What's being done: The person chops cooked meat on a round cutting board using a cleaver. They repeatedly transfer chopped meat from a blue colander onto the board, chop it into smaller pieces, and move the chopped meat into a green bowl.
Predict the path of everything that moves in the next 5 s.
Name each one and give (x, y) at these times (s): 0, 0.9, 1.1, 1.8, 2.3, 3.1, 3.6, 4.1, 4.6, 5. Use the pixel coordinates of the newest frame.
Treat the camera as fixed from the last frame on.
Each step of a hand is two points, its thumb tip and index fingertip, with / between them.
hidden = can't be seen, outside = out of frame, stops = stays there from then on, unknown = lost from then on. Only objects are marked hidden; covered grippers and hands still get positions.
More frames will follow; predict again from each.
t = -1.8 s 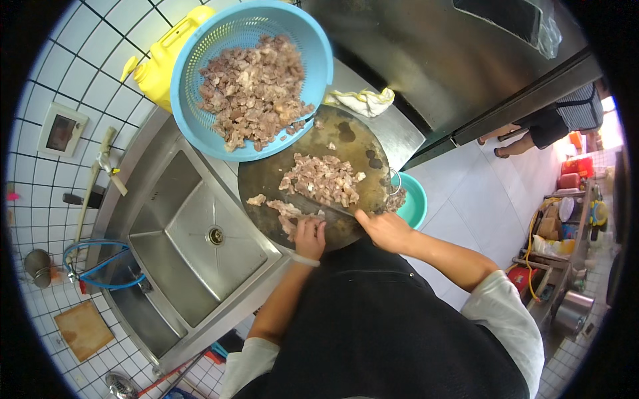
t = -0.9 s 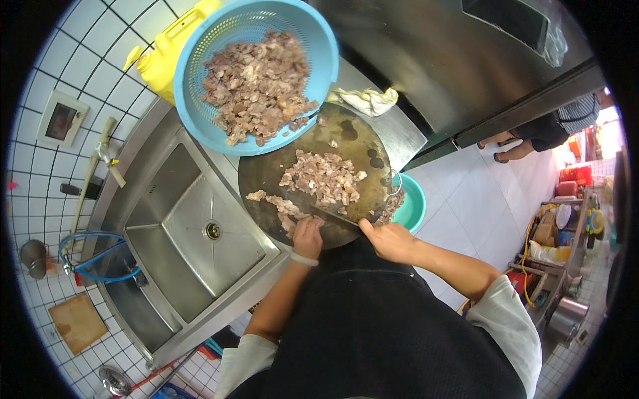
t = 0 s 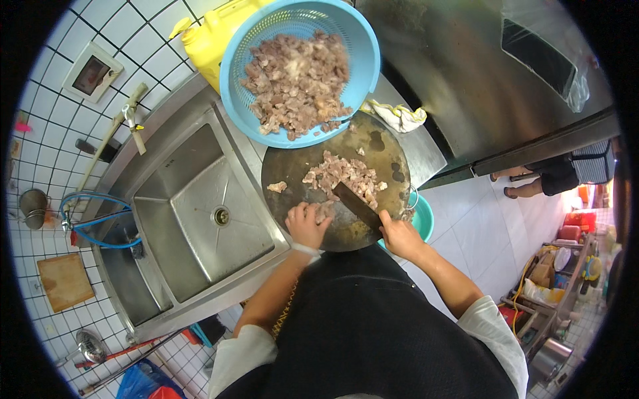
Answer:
cleaver with wooden handle: (359, 207) (336, 200) (319, 195) (314, 191) (307, 190) (320, 196) (331, 216) (331, 215) (315, 197) (337, 211)
small pale piece of meat: (278, 187) (278, 187) (278, 187) (278, 187) (278, 187) (278, 187) (278, 187) (278, 187) (278, 187) (290, 193)
left hand: (330, 219)/(317, 206) (328, 220)/(325, 214) (330, 219)/(328, 214) (322, 223)/(321, 220) (327, 225)/(324, 219) (324, 225)/(321, 219) (320, 227)/(320, 221) (312, 229)/(310, 225) (308, 225)/(306, 223) (291, 201)/(292, 199)
right hand: (385, 229)/(386, 220) (371, 229)/(367, 218) (350, 226)/(347, 218) (340, 216)/(339, 204) (336, 214)/(333, 200) (346, 213)/(348, 203) (364, 243)/(360, 232) (366, 241)/(362, 231) (340, 216)/(343, 205) (362, 233)/(365, 222)

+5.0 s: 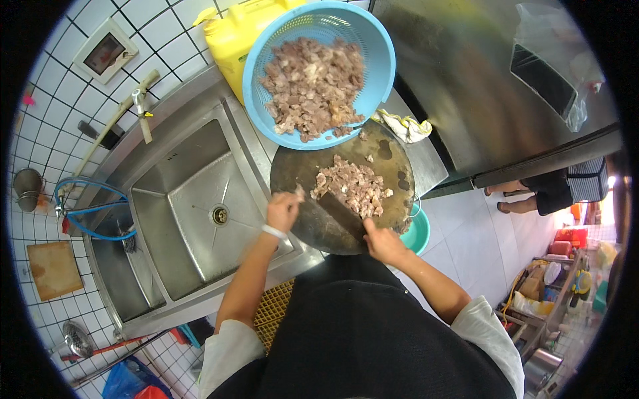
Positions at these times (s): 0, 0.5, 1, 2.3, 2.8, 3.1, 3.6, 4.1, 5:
cleaver with wooden handle: (343, 215) (323, 198) (330, 201) (351, 204) (342, 206) (330, 207) (311, 195) (314, 198) (318, 201)
small pale piece of meat: (298, 195) (323, 215) (320, 214) (311, 207) (319, 216) (325, 216) (320, 216) (317, 218) (317, 224)
left hand: (297, 203)/(298, 201) (326, 224)/(327, 217) (309, 212)/(309, 206) (314, 210)/(317, 201) (327, 222)/(325, 217) (325, 223)/(326, 219) (321, 220)/(323, 217) (318, 223)/(318, 219) (315, 225)/(318, 221)
right hand: (366, 238)/(370, 228) (351, 222)/(349, 210) (359, 223)/(359, 210) (371, 226)/(375, 215) (375, 236)/(370, 227) (357, 234)/(354, 225) (338, 220)/(336, 210) (346, 221)/(344, 212) (352, 228)/(347, 212)

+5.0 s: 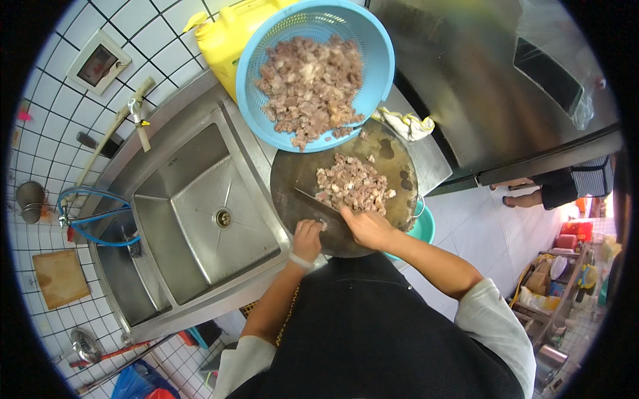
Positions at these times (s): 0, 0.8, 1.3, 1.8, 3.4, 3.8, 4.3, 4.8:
cleaver with wooden handle: (321, 203) (406, 186) (379, 224) (388, 220) (383, 154) (400, 181) (361, 210) (436, 242)
large scoop of chopped meat: (362, 192) (362, 192) (376, 198) (401, 203) hidden hidden hidden hidden
small scoop of chopped meat: (337, 174) (337, 174) (337, 174) (337, 174) (354, 169) (364, 175) (352, 190) (435, 241)
left hand: (318, 226)/(321, 222) (361, 232)/(364, 192) (382, 218)/(379, 193) (403, 228)/(398, 214) (358, 184)/(339, 153) (374, 192)/(367, 161) (370, 197)/(366, 185) (445, 249)/(443, 236)
right hand: (355, 229)/(350, 214) (420, 219)/(420, 209) (375, 232)/(383, 220) (386, 248)/(394, 234) (409, 183)/(401, 170) (409, 196)/(412, 188) (361, 222)/(369, 213) (434, 266)/(438, 262)

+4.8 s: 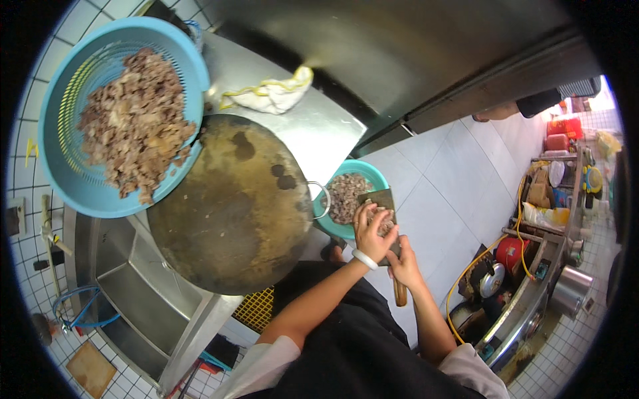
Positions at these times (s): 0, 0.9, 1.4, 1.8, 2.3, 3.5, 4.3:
cleaver with wooden handle: (380, 219) (401, 261) (400, 265) (400, 267) (384, 239) (198, 220) (202, 243)
small dark chunk of meat: hidden hidden hidden (324, 203) (276, 282) (222, 235) (222, 245)
left hand: (394, 226)/(385, 212) (332, 228)/(326, 224) (325, 210)/(326, 203) (331, 211)/(328, 202) (289, 273)/(279, 265) (229, 243)/(226, 241) (224, 251)/(223, 248)
right hand: (386, 252)/(392, 244) (405, 279)/(409, 273) (405, 284)/(409, 278) (403, 286)/(407, 280) (395, 265)/(399, 256) (239, 237)/(230, 226) (239, 262)/(230, 254)

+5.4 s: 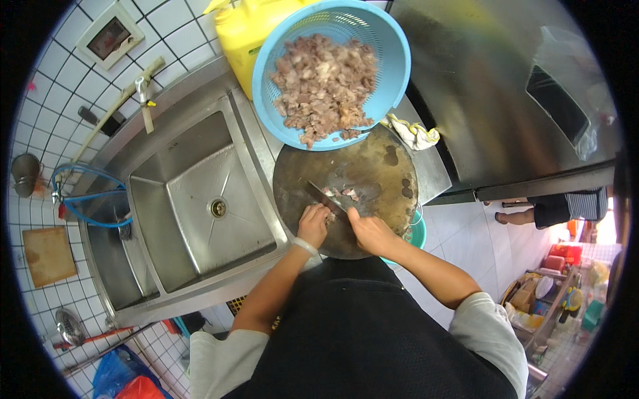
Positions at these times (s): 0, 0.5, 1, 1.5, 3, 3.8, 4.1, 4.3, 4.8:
cleaver with wooden handle: (330, 198) (344, 200) (330, 217) (342, 226) (331, 191) (364, 195) (344, 220) (323, 193) (319, 197)
small dark chunk of meat: (327, 213) (324, 228) (329, 229) hidden hidden hidden hidden hidden hidden
pinkish chunk of meat: hidden hidden hidden (295, 145) (316, 211) (330, 212) (333, 213) (329, 216) (324, 228)
left hand: (323, 215)/(326, 210) (315, 235)/(318, 228) (326, 230)/(326, 227) (302, 161)/(300, 152) (316, 207)/(315, 201) (322, 219)/(324, 212) (331, 225)/(331, 217) (330, 223)/(331, 218) (327, 227)/(328, 223)
right hand: (357, 230)/(355, 217) (369, 228)/(370, 215) (356, 246)/(354, 234) (369, 236)/(366, 225) (357, 222)/(355, 208) (379, 224)/(384, 214) (371, 246)/(369, 237) (349, 223)/(348, 214) (348, 225)/(346, 213)

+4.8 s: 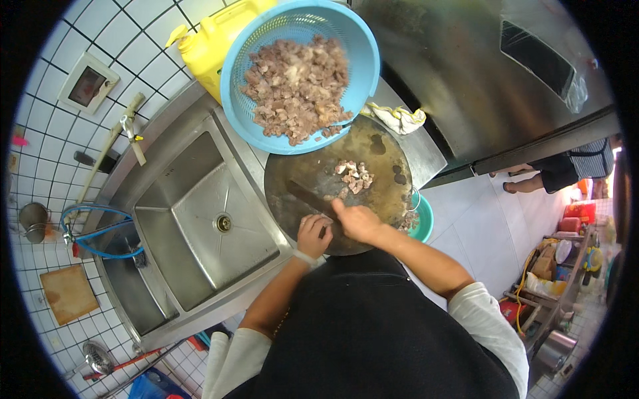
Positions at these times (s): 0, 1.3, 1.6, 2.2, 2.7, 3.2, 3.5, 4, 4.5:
cleaver with wooden handle: (313, 199) (344, 198) (337, 190) (358, 194) (340, 222) (333, 218) (312, 196) (348, 198) (347, 197)
pinkish chunk of meat: hidden hidden (316, 80) (327, 189) (318, 219) (317, 217) (312, 222) hidden hidden
pinkish chunk of meat: hidden hidden hidden hidden hidden hidden hidden (252, 78) (319, 204)
left hand: (326, 227)/(326, 223) (340, 121)/(335, 96) (319, 99)/(323, 93) (327, 222)/(328, 199) (319, 224)/(318, 218) (319, 223)/(318, 219) (314, 219)/(312, 215) (268, 87)/(259, 75) (321, 207)/(317, 198)
right hand: (345, 222)/(341, 211) (361, 221)/(356, 214) (355, 211)/(350, 202) (378, 221)/(377, 208) (376, 244)/(369, 233) (369, 241)/(362, 229) (341, 220)/(341, 208) (373, 221)/(373, 209) (372, 218)/(374, 209)

